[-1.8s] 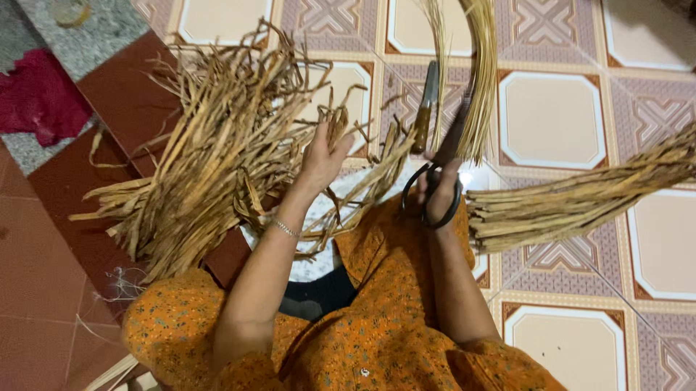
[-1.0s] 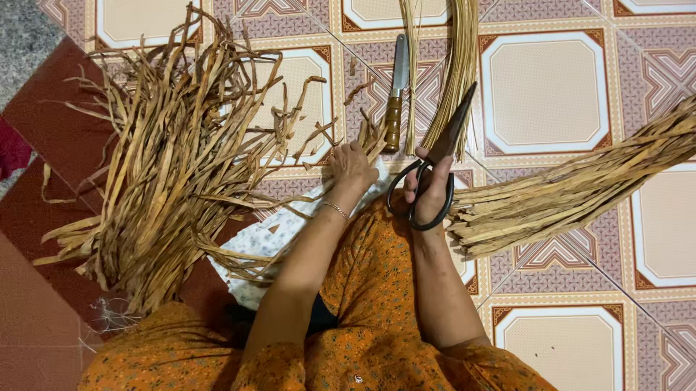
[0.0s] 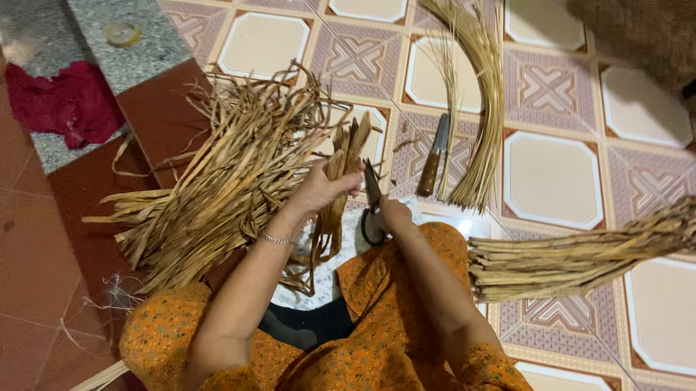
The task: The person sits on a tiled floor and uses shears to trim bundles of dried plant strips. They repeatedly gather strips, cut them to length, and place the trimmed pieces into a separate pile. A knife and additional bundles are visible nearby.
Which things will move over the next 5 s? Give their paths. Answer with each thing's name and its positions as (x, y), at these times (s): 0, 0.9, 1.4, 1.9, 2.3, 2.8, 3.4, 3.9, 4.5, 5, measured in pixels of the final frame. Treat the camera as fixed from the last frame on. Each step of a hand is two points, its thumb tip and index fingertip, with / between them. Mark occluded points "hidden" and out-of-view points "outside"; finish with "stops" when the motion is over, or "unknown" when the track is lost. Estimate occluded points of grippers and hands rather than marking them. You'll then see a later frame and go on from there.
small bundle of dried plant strips: (335, 195) (331, 222) (291, 169) (237, 118) (242, 131) (362, 159) (572, 244) hidden hidden hidden
large aligned bundle of dried plant strips: (582, 258) (582, 258) (582, 258) (582, 258) (582, 258) (582, 258) (582, 258) (560, 261) (565, 278) (554, 280)
left hand: (360, 178)/(361, 169) (360, 187)/(355, 188) (312, 92)/(312, 106) unknown
right hand: (376, 214)/(383, 205) (306, 164)/(294, 143) (290, 222)/(288, 191) (322, 158)/(314, 155) (357, 136)/(364, 130) (440, 157)/(438, 152) (603, 288)/(616, 280) (508, 294)/(530, 296) (524, 311)/(547, 315) (549, 296)/(578, 296)

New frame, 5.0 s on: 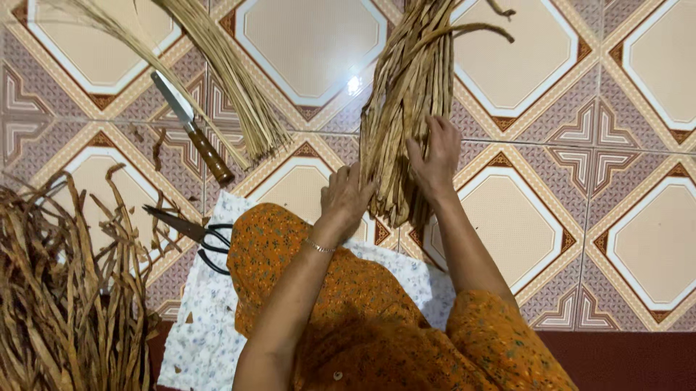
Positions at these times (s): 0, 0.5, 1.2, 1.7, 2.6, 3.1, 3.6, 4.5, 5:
small bundle of dried plant strips: hidden hidden hidden hidden (142, 308) (160, 308) (188, 250) (81, 271) (90, 253)
large aligned bundle of dried plant strips: (411, 109) (406, 80) (409, 92) stops
left hand: (375, 183)/(357, 163) (369, 210)/(363, 174) (178, 261)/(179, 251) (112, 325)/(109, 322) (139, 297)/(143, 291) (178, 330)/(155, 323) (184, 356)/(122, 338) (118, 272)/(125, 278) (129, 260)/(118, 254)
right hand: (411, 139)/(430, 116) (377, 44)/(389, 15) (245, 199)/(241, 196) (163, 240)/(167, 238) (153, 289)/(159, 282) (144, 209)/(151, 224) (168, 124)/(166, 145) (148, 223)/(152, 235) (167, 281)/(169, 268)

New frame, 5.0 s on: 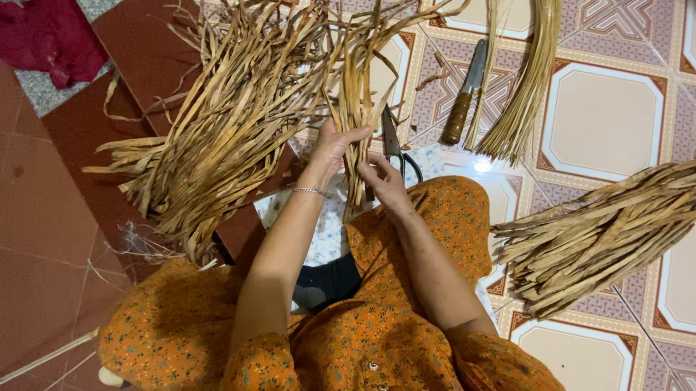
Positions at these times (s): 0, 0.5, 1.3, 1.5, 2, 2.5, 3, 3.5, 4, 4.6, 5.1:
small bundle of dried plant strips: (355, 98) (353, 107) (348, 125) (347, 127) (345, 121) (366, 108) (347, 116) (322, 123) (321, 111) (320, 107) (379, 112)
left hand: (368, 128)/(359, 116) (347, 158)/(347, 152) (346, 167)/(339, 156) (350, 165)/(346, 154) (348, 141)/(343, 133) (363, 119)/(350, 113) (369, 141)/(381, 142) (356, 145)/(353, 133) (357, 145)/(362, 140) (353, 143)/(360, 143) (367, 205)/(362, 198)
right hand: (363, 164)/(362, 157) (376, 159)/(367, 157) (363, 159)/(363, 166) (358, 160)/(354, 161) (355, 163)/(351, 160) (362, 166)/(363, 169) (382, 151)/(357, 161) (391, 157)/(359, 152) (387, 152)/(372, 149) (361, 171)/(366, 173) (363, 152)/(352, 145)

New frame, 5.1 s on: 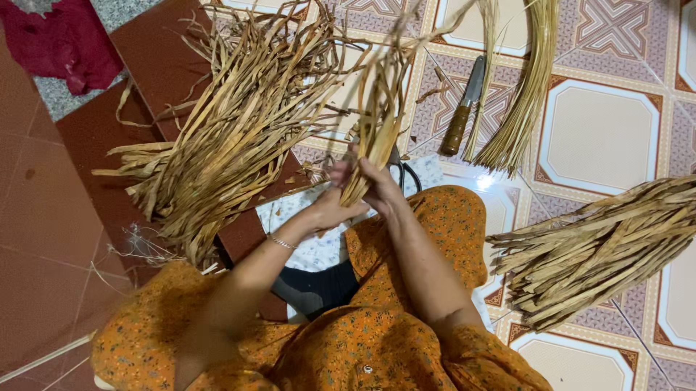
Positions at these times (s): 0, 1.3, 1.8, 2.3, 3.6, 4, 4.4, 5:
small bundle of dried plant strips: (378, 119) (341, 179) (355, 169) (338, 166) (332, 146) (341, 150) stops
left hand: (367, 210)/(361, 204) (301, 225)/(283, 188) (389, 158)/(373, 137) (357, 128)/(363, 135) (349, 116)/(350, 120) (367, 130)/(364, 134) stops
right hand: (362, 158)/(352, 151) (349, 148)/(341, 152) (346, 163)/(347, 150) (383, 179)/(393, 163) (393, 184)/(399, 167) (400, 177)/(402, 160) (394, 185)/(399, 167) (408, 183)/(396, 174)

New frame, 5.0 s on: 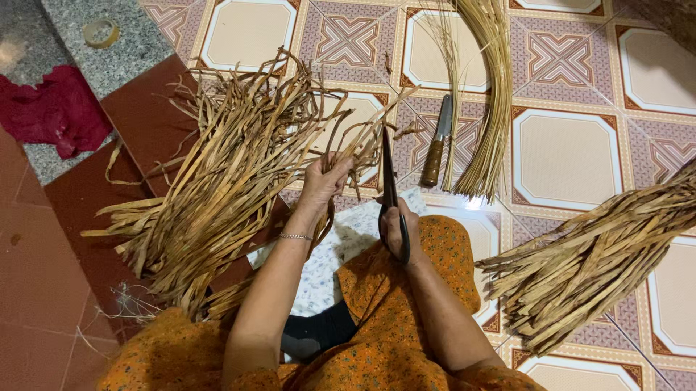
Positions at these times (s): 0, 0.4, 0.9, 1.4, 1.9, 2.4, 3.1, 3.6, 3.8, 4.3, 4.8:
black metal shears: (390, 198) (381, 202) (384, 202) (383, 197) (403, 195) (401, 190) (423, 187) (373, 210) (377, 199) (388, 197) (385, 189)
small bundle of dried plant strips: (326, 182) (326, 188) (327, 187) (330, 186) (324, 184) (318, 191) (295, 185) (285, 185) (284, 185) (276, 184) (275, 188)
left hand: (350, 161)/(347, 167) (355, 166)/(354, 164) (357, 171)/(358, 170) (356, 167)/(358, 173) (341, 163)/(347, 167) (330, 169)/(327, 186) (309, 161)/(306, 168) (293, 149)/(294, 155) (292, 151)/(294, 158) (281, 153)/(284, 162) (274, 166)/(278, 174)
right hand: (390, 206)/(379, 198) (389, 210)/(368, 200) (394, 204)/(375, 206) (384, 210)/(379, 192) (409, 197)/(388, 192) (406, 196)/(388, 181) (434, 187)/(401, 186) (389, 194)/(356, 208) (388, 184)/(360, 197) (394, 188)/(370, 200) (395, 177)/(366, 189)

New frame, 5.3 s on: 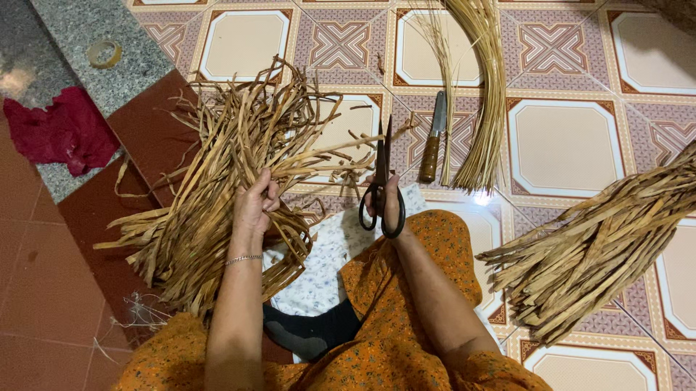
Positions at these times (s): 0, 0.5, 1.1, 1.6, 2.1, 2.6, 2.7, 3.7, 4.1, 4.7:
black metal shears: (383, 182) (379, 183) (349, 203) (327, 205) (327, 205) (327, 205) (327, 205) (355, 187) (354, 192) (374, 169)
small bundle of dried plant strips: (270, 193) (267, 193) (290, 192) (319, 226) (340, 198) (322, 191) (318, 192) (319, 191) (319, 190) (325, 180)
left hand: (268, 169)/(270, 176) (260, 168)/(263, 175) (304, 160)/(304, 166) (367, 183)/(352, 155) (328, 204)/(344, 200) (239, 190)/(250, 179) (230, 189)/(240, 179) unknown
right hand: (397, 176)/(367, 180) (393, 175)/(368, 186) (355, 214)/(363, 200) (337, 210)/(338, 203) (368, 176)/(362, 175) (399, 179)/(392, 177) (398, 180)/(393, 179) (369, 199)/(369, 188) (364, 195)/(369, 186) (370, 173)/(371, 177)

